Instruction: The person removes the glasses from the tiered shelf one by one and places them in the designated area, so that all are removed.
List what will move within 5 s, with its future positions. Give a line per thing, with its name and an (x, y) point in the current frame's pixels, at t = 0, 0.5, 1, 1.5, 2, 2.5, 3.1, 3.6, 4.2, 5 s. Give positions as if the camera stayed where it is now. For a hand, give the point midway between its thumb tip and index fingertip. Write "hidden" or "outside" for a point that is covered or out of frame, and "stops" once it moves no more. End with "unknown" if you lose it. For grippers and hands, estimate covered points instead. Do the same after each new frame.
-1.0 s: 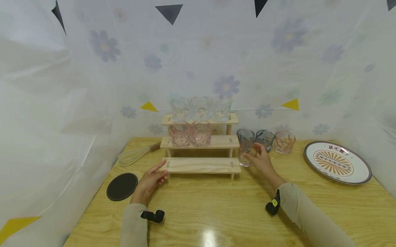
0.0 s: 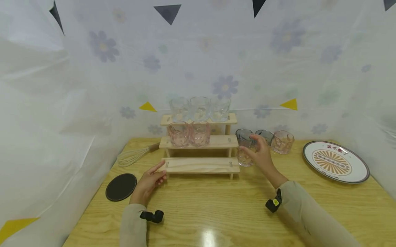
pink glass: (199, 134) (199, 134) (199, 134) (200, 133) (200, 133) (201, 133) (205, 137) (216, 140) (233, 143) (264, 144)
right hand: (246, 141) (225, 136) (210, 133) (204, 128) (202, 125) (202, 125) (207, 128) (218, 130) (234, 132) (266, 136)

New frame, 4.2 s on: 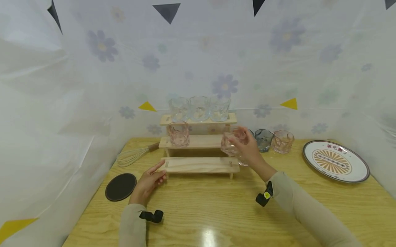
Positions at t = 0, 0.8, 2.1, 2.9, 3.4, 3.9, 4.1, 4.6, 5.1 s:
pink glass: (233, 143) (264, 144) (267, 156) stops
right hand: (234, 132) (266, 136) (273, 148) (269, 151) (270, 150) (277, 142) (273, 139) (248, 133) (214, 135)

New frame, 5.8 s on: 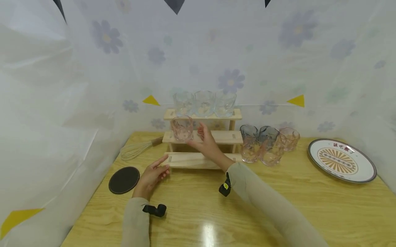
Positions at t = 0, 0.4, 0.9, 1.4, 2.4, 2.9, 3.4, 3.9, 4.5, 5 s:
pink glass: (183, 129) (183, 129) (182, 129) (182, 129) (199, 138) (224, 140) (263, 140) (296, 143) (307, 150) (298, 155)
right hand: (195, 130) (189, 126) (184, 122) (183, 121) (199, 132) (224, 134) (264, 133) (301, 136) (309, 144) (301, 147)

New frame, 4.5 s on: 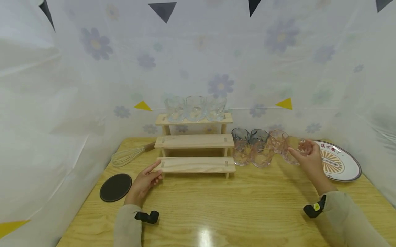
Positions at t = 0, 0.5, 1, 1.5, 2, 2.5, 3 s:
pink glass: (296, 150) (288, 155) (284, 157) stops
right hand: (298, 144) (290, 148) (289, 148) (289, 148) (289, 148) (294, 143) unknown

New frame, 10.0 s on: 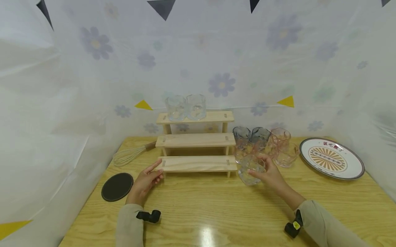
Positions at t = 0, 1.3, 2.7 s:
right hand: (254, 163) (263, 140) unknown

